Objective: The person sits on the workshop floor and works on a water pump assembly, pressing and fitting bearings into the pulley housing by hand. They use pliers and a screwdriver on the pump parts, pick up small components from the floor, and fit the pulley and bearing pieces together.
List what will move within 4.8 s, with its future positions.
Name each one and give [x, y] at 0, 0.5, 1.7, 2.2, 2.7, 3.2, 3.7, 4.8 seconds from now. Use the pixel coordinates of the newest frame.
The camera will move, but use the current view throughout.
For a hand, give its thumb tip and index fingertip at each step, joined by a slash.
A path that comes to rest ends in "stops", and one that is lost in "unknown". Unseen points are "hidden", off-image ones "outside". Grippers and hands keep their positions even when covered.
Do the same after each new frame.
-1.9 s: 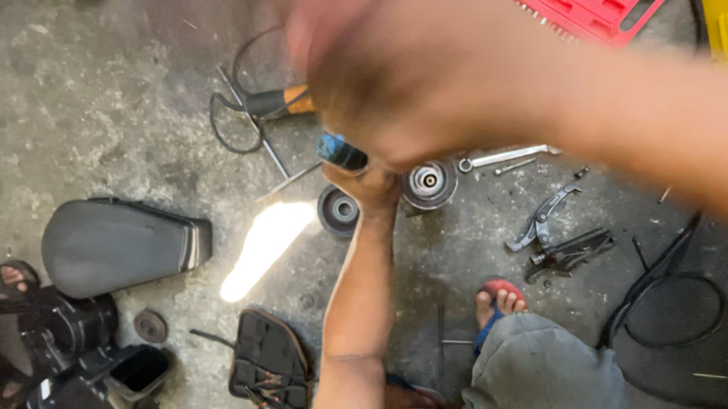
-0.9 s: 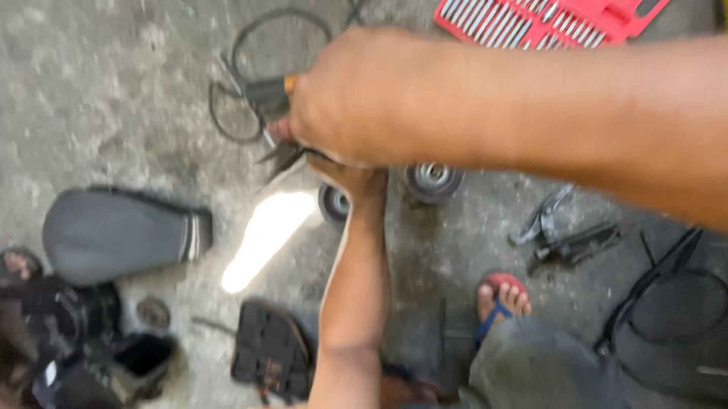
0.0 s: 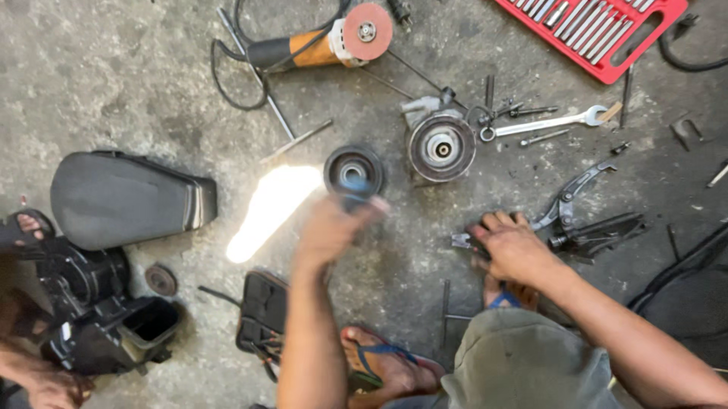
blue-and-black handled screwdriver: [356, 195] hidden [402, 335] stops
round metal pulley with bearing: [354, 174] [354, 174] [354, 174] [354, 174] [354, 174] [354, 174] [354, 174] [349, 195]
left hand: [378, 210]/[370, 212] [444, 184]/[410, 127] [420, 186]/[402, 135] [425, 177]/[399, 126] [425, 173]/[398, 122] [424, 181]/[398, 133] [430, 188]/[402, 140] [358, 210]/[349, 177]
right hand: [479, 266]/[473, 231] [430, 205]/[470, 110] [410, 196]/[459, 116] [413, 183]/[458, 108] [408, 182]/[456, 99] [416, 193]/[470, 108] [422, 202]/[470, 120] [448, 190]/[489, 121]

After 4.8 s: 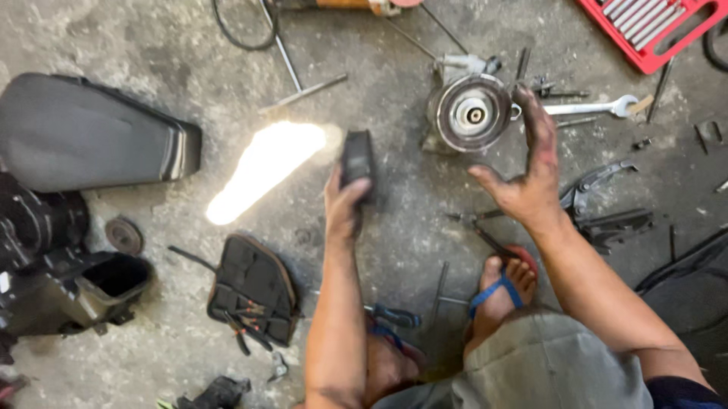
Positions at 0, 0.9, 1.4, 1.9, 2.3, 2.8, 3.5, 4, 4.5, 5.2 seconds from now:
round metal pulley with bearing: [357, 165] [477, 163] [473, 113] [473, 111] [470, 113] [467, 117] [473, 139] [467, 135] [464, 127] [465, 126]
left hand: [367, 180]/[357, 146] [447, 139]/[432, 144] [450, 74]/[428, 93] [451, 74]/[431, 91] [436, 62]/[418, 69] [392, 106]/[392, 101] [468, 71]/[450, 105] [456, 71]/[434, 99] [439, 56]/[430, 95] [457, 55]/[434, 87]
right hand: [467, 170]/[528, 97] [513, 157]/[528, 132] [505, 108]/[516, 86] [504, 106]/[516, 84] [528, 92]/[545, 69] [546, 83]/[529, 92] [524, 73]/[513, 113] [514, 67]/[498, 95] [489, 71]/[493, 87] [512, 62]/[516, 84]

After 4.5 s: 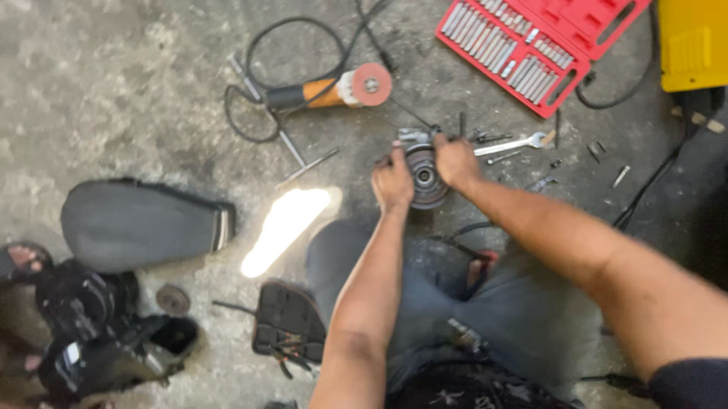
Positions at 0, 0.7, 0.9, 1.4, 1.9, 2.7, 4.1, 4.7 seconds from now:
black-handled snap ring pliers: [461, 239] [461, 239] [461, 239] [461, 239] [461, 239] [461, 239] [435, 219] [405, 201]
round metal pulley with bearing: [424, 175] [424, 177] [427, 176] [425, 174] [422, 162] [430, 160] stops
small metal snap ring: hidden hidden hidden hidden hidden [311, 275] [379, 217] [387, 216]
left hand: [398, 133]/[396, 152] [410, 132]/[398, 148] [408, 133]/[396, 148] [406, 128]/[387, 137] [396, 115]/[395, 131] [323, 261]/[307, 250] [387, 208]/[388, 203] [396, 207]/[387, 202]
right hand: [434, 133]/[440, 139] [447, 129]/[455, 137] [445, 129]/[455, 136] [442, 123]/[450, 131] [445, 110]/[452, 119] [467, 114]/[452, 114] [424, 214]/[431, 204] [397, 199]/[407, 177]

